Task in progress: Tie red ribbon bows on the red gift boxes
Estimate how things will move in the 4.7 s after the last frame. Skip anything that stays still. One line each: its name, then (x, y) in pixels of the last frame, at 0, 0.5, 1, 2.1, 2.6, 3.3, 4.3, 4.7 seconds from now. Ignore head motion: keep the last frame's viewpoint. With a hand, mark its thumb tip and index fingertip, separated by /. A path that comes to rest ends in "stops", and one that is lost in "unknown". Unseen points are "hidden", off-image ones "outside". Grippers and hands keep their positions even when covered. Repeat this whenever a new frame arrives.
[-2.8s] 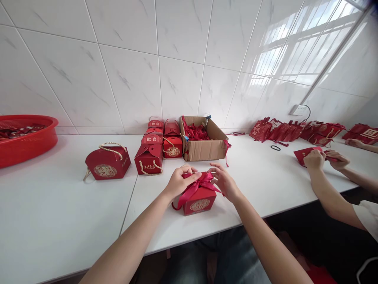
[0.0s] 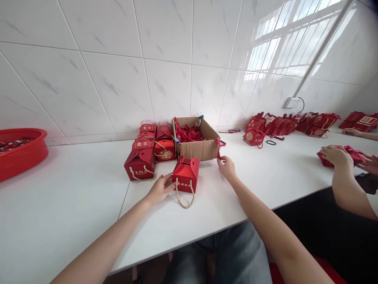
red satin ribbon: (219, 148) (222, 130) (225, 106) (216, 164) (216, 164) (210, 166) (197, 169) (197, 168)
left hand: (179, 182)/(181, 177) (182, 186)/(183, 179) (184, 185)/(183, 177) (186, 165)/(185, 160) (191, 167)/(192, 165) (190, 155)/(189, 160) (177, 159)/(177, 152) (178, 158)/(180, 147)

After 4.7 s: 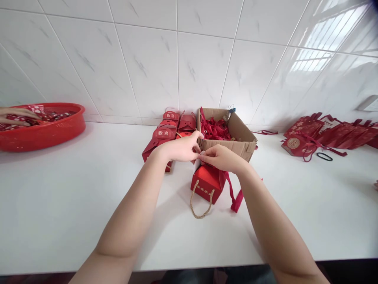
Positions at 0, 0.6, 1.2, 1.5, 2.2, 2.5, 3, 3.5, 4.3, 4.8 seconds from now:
red gift box with gold rope handles: (209, 181) (208, 179) (207, 181) (207, 181) (207, 181) (207, 181) (205, 179) (210, 177) (210, 196) (208, 196)
red satin ribbon: (229, 179) (225, 171) (211, 166) (209, 165) (213, 164) (210, 164) (210, 161) (219, 158) (219, 176) (217, 176)
left hand: (202, 156)/(205, 142) (200, 151)/(196, 154) (196, 113)/(195, 118) (184, 106)/(187, 111) (180, 106)/(178, 104) (184, 119)/(176, 101) (189, 103)/(186, 101) (219, 93)/(215, 91) (223, 90)/(218, 92) (225, 89)/(219, 95)
right hand: (198, 156)/(206, 168) (208, 154)/(217, 163) (234, 199)/(227, 191) (249, 179)/(244, 174) (246, 178)/(250, 182) (260, 155)/(260, 157) (263, 106)/(259, 108) (275, 98)/(266, 103) (273, 101)/(263, 107) (266, 102)/(261, 109)

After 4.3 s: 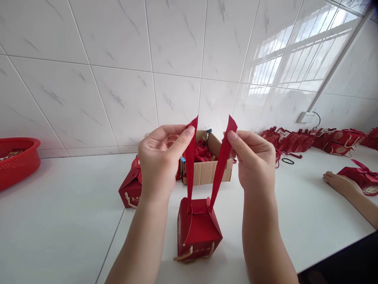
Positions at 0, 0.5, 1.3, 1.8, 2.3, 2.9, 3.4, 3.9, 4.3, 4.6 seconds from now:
red satin ribbon: (200, 207) (197, 208) (195, 209) (206, 144) (206, 152) (201, 154) (204, 157) (194, 172) (201, 165) (202, 163)
left hand: (193, 130)/(190, 130) (194, 130)/(190, 134) (196, 131)/(187, 136) (210, 136)/(201, 140) (217, 148)/(202, 147) (212, 155)/(200, 147) (204, 167)/(198, 180) (195, 158)/(198, 172) (197, 177)/(204, 166) (198, 168)/(203, 167)
right hand: (231, 135)/(226, 138) (226, 136)/(224, 142) (225, 137)/(222, 140) (215, 144)/(211, 140) (213, 149)/(206, 162) (206, 149)/(203, 162) (212, 147)/(206, 156) (200, 178)/(203, 191) (203, 167)/(209, 181) (205, 163)/(210, 177)

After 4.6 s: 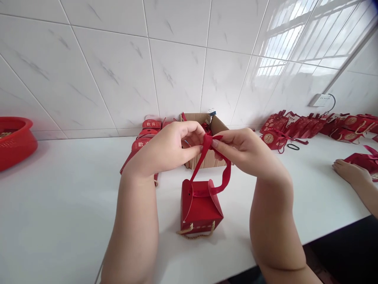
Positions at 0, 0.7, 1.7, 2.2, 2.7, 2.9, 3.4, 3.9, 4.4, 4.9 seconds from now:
red gift box with gold rope handles: (201, 207) (201, 207) (199, 217) (200, 211) (198, 209) (198, 209) (198, 209) (198, 209) (200, 211) (199, 217)
red satin ribbon: (208, 143) (208, 145) (200, 186) (203, 195) (199, 192) (198, 196) (208, 170) (211, 207) (202, 188) (200, 193)
left hand: (203, 148)/(210, 147) (195, 143)/(197, 147) (126, 182)/(127, 185) (124, 201)/(127, 204) (126, 193)/(126, 194) (121, 167)/(125, 166) (195, 130)/(207, 128) (195, 184)/(192, 181) (196, 192)/(193, 196) (191, 200)/(188, 203)
right hand: (212, 143)/(217, 159) (218, 136)/(211, 148) (278, 178)/(272, 181) (284, 206)/(281, 207) (275, 194)/(271, 196) (287, 168)/(282, 168) (224, 97)/(227, 114) (244, 158)/(236, 155) (208, 193)/(200, 193) (206, 199)/(208, 202)

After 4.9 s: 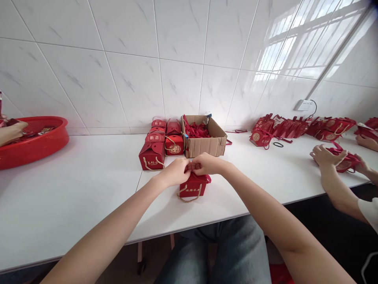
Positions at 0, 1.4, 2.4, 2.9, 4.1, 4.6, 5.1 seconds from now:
left hand: (188, 172)/(186, 173) (192, 168)/(191, 171) (192, 158)/(184, 169) (188, 167)/(185, 169) (157, 128)/(160, 133) (185, 105)/(178, 104) (198, 95)/(194, 103)
right hand: (199, 172)/(199, 173) (196, 172)/(197, 172) (198, 162)/(202, 167) (196, 163)/(199, 166) (223, 133)/(222, 136) (217, 118)/(214, 123) (219, 117)/(216, 123)

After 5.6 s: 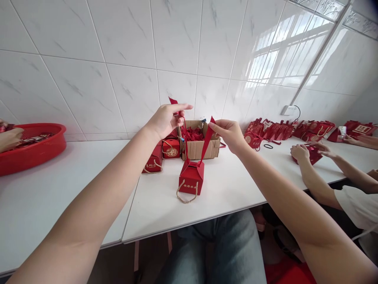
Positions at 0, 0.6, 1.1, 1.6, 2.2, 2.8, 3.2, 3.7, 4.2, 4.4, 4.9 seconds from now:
red satin ribbon: (194, 162) (195, 161) (195, 161) (196, 161) (195, 160) (200, 129) (198, 129) (195, 137) (195, 138) (196, 137) (197, 134)
left hand: (187, 108)/(191, 110) (189, 114)/(187, 115) (192, 114)/(190, 116) (197, 113)/(194, 115) (200, 114)/(196, 114) (204, 121)/(197, 118) (206, 129)/(205, 132) (194, 133)/(190, 139) (194, 144)/(198, 138) (195, 141)/(199, 138) (203, 139)/(199, 133)
right hand: (209, 124)/(207, 129) (212, 119)/(211, 125) (212, 114)/(211, 117) (209, 113)/(207, 116) (205, 112)/(205, 114) (197, 115)/(200, 127) (199, 120)/(198, 130) (199, 138)/(203, 145) (200, 139)/(199, 146) (201, 138)/(200, 145) (201, 133)/(203, 142)

